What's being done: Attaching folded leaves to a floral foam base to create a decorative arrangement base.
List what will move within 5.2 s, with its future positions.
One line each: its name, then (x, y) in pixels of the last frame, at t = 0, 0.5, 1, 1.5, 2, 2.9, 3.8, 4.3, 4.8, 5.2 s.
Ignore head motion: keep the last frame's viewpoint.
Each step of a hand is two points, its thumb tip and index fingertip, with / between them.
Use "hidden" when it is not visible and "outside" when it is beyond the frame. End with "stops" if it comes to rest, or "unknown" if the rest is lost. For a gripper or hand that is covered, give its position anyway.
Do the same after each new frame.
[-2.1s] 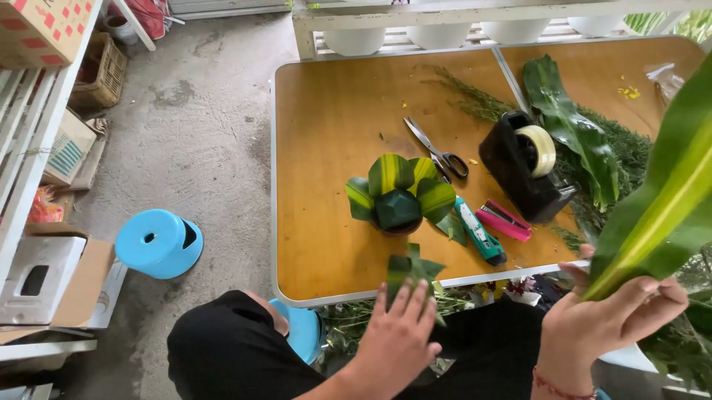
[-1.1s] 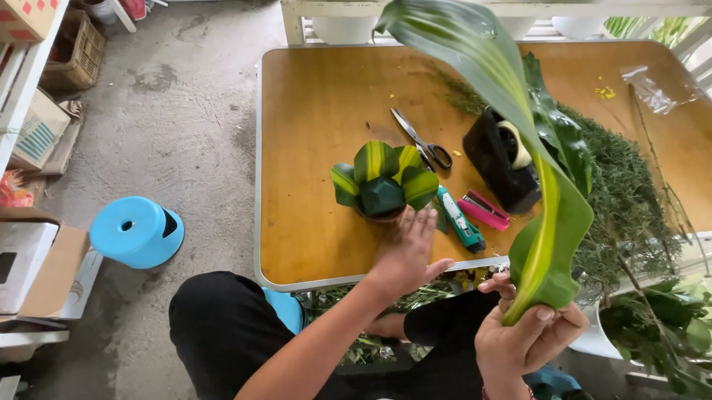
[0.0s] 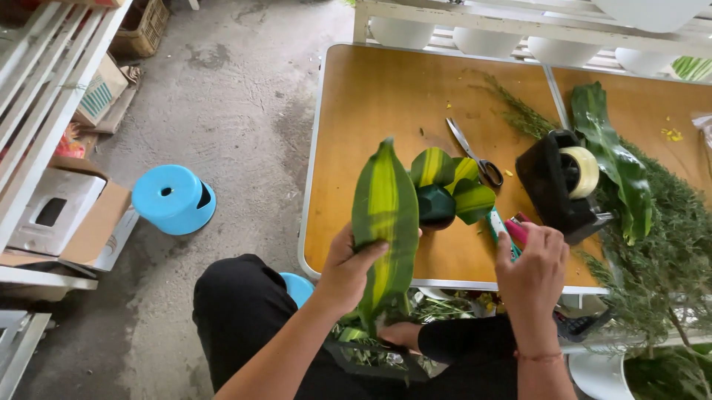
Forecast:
green leaf with yellow stripe: (385, 228) (393, 219) (418, 231) (436, 232) (436, 233) (378, 258) (383, 263) (385, 268) (403, 271) (409, 270)
teal utility knife: (500, 231) (511, 227) (488, 276) (440, 269) (442, 266) (436, 258) (424, 258) (424, 263) (431, 263) (437, 263)
small striped leaf tip: hidden hidden hidden hidden hidden (359, 238) (372, 198) stops
left hand: (396, 242)/(403, 214) (385, 234)/(385, 234) (398, 244)/(413, 241) (419, 269)/(426, 241) (412, 268)/(419, 249) (360, 273)/(367, 254) (399, 253)/(398, 251) (401, 257)/(399, 251) stops
right hand: (503, 235)/(524, 229) (504, 243)/(522, 241) (476, 284)/(476, 257) (415, 273)/(438, 267) (421, 268)/(446, 267) (426, 262)/(440, 267) (407, 261)/(424, 262) (409, 266)/(426, 267) (420, 267)/(435, 270) (431, 267)/(439, 269)

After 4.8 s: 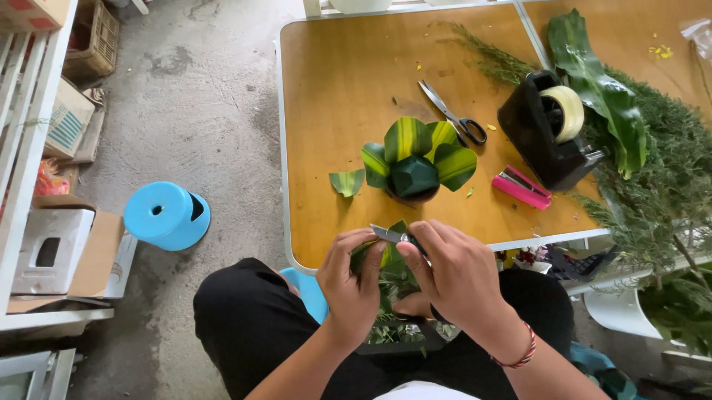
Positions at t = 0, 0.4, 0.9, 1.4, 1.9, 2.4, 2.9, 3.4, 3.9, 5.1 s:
green leaf with yellow stripe: (384, 256) (389, 253) (384, 249) (413, 268) (413, 291) (398, 259) (396, 270) (397, 270) (400, 263) (402, 259)
teal utility knife: (412, 242) (418, 240) (437, 255) (440, 280) (455, 253) (450, 241) (416, 241) (419, 239) (425, 235) (430, 235)
left hand: (379, 244)/(375, 236) (381, 244)/(377, 238) (371, 242)/(370, 234) (364, 254)/(400, 235) (414, 245)/(412, 227) (395, 232)/(391, 221) (393, 235)/(394, 224) (391, 235)/(394, 225) (391, 237)/(390, 226) (385, 238)/(385, 231)
right hand: (400, 249)/(418, 247) (412, 246)/(423, 245) (432, 256)/(430, 265) (379, 296)/(407, 239) (412, 256)/(415, 272) (441, 247)/(445, 230) (400, 246)/(415, 235) (406, 244)/(420, 234) (417, 243)/(424, 234) (427, 239)/(419, 237)

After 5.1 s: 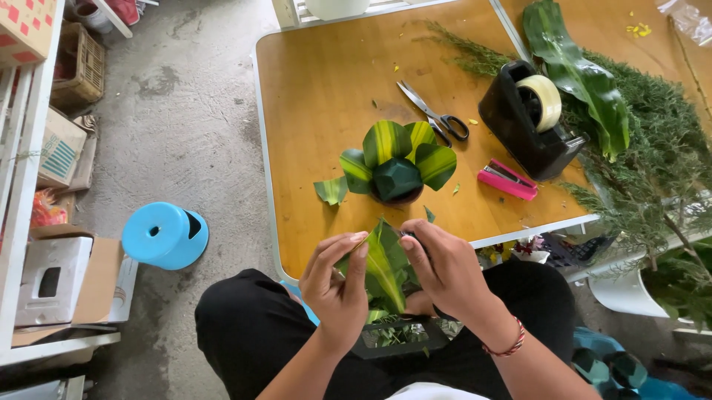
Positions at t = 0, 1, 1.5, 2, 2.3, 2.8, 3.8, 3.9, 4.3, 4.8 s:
green leaf with yellow stripe: (380, 267) (363, 267) (351, 281) (350, 240) (360, 247) (377, 265) (374, 256) (375, 255) (366, 254) (352, 269)
teal utility knife: (409, 239) (420, 244) (404, 270) (427, 273) (436, 276) (453, 288) (435, 276) (435, 277) (420, 252) (385, 248)
left hand: (362, 246)/(361, 240) (338, 234)/(337, 228) (282, 227)/(289, 228) (326, 228)/(358, 183) (349, 233)/(365, 207) (277, 208)/(286, 191) (349, 225)/(353, 206) (348, 225)/(352, 205) (350, 232)/(357, 210) (361, 249)/(362, 224)
right hand: (405, 244)/(399, 241) (381, 232)/(380, 230) (372, 281)/(363, 253) (388, 269)/(388, 265) (399, 279)/(398, 271) (415, 294)/(416, 288) (404, 282)/(407, 280) (404, 281)/(405, 278) (410, 256)/(418, 240) (358, 262)/(373, 236)

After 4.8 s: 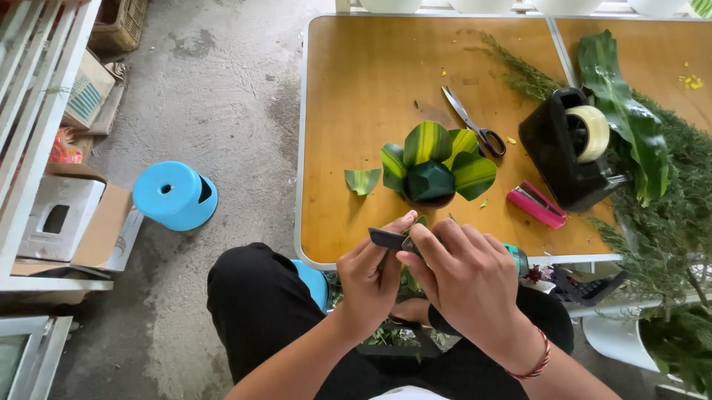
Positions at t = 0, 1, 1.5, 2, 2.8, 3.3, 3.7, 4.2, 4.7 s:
green leaf with yellow stripe: (389, 261) (409, 247) (407, 245) (396, 240) (388, 237) (396, 232) (406, 234) (420, 234) (419, 234)
teal utility knife: (428, 247) (466, 235) (462, 235) (439, 251) (419, 261) (414, 277) (412, 289) (414, 299) (414, 304)
left hand: (401, 243)/(409, 219) (394, 229)/(404, 213) (422, 235)/(411, 191) (407, 218)/(404, 207) (411, 223)/(404, 215) (416, 221)/(405, 213) (409, 219)/(398, 209) stops
right hand: (400, 255)/(416, 232) (454, 230)/(446, 222) (426, 236)/(429, 238) (438, 242)/(424, 243) (418, 242)/(402, 244) (411, 242)/(401, 263) (412, 244)/(394, 254) (412, 244)/(391, 259) (407, 247)/(387, 264)

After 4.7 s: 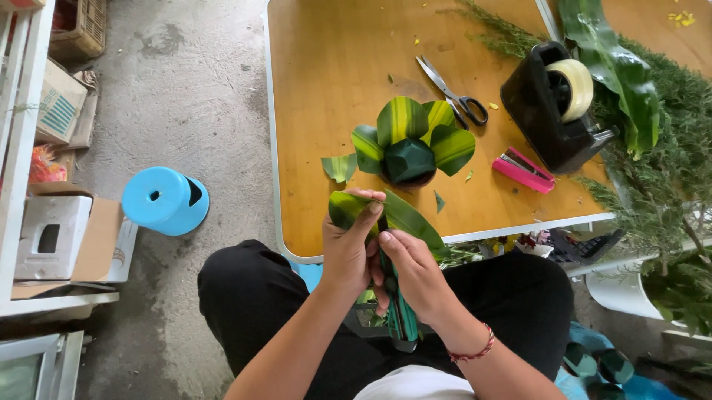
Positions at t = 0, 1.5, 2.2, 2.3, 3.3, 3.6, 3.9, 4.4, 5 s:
green leaf with yellow stripe: (395, 219) (379, 232) (341, 214) (340, 214) (343, 213) (357, 213) (380, 212) (393, 219) (395, 222)
teal utility knife: (397, 291) (445, 221) (383, 260) (382, 261) (383, 262) (383, 263) (381, 267) (379, 275) (379, 282)
left hand: (380, 205)/(368, 197) (365, 190)/(355, 186) (355, 189)/(350, 189) (356, 191)/(352, 190) (357, 190)/(354, 189) (359, 189)/(354, 188) (358, 191)/(354, 189) (356, 191)/(351, 189) (355, 187)/(349, 187)
right hand: (385, 233)/(367, 253) (408, 215)/(424, 209) (379, 205)/(357, 217) (378, 205)/(357, 218) (379, 208)/(359, 221) (379, 210)/(360, 224) (376, 211)/(358, 227) (374, 214)/(355, 232) (372, 220)/(352, 238)

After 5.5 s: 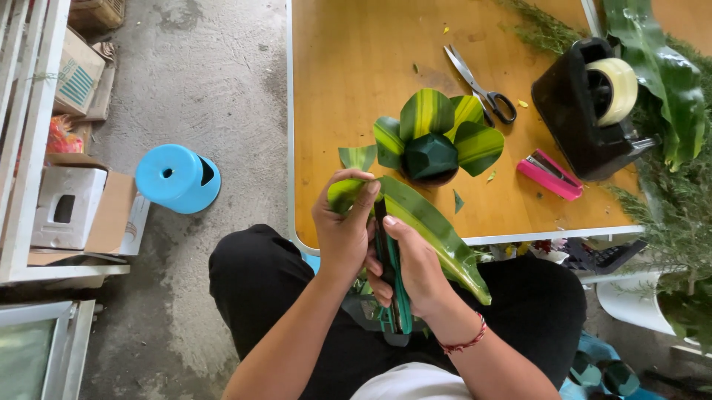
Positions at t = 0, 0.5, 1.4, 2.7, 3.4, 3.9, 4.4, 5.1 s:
green leaf with yellow stripe: (414, 220) (380, 205) (357, 187) (370, 187) (303, 167) (264, 158) (312, 172) (348, 184)
teal utility knife: (393, 280) (395, 276) (348, 196) (386, 259) (371, 240) (366, 214) (362, 181) hidden
left hand: (379, 186)/(372, 183) (324, 160)/(317, 165) (319, 170)/(303, 160) (318, 171)/(306, 162) (311, 159)/(300, 158) (269, 148)/(261, 146) (316, 162)/(309, 162) (360, 184)/(354, 191)
right hand: (387, 223)/(368, 244) (373, 232)/(361, 237) (347, 201)/(349, 210) (352, 207)/(358, 215) (332, 218)/(338, 205) (344, 214)/(353, 190) (372, 211)/(360, 182) (367, 210)/(369, 205)

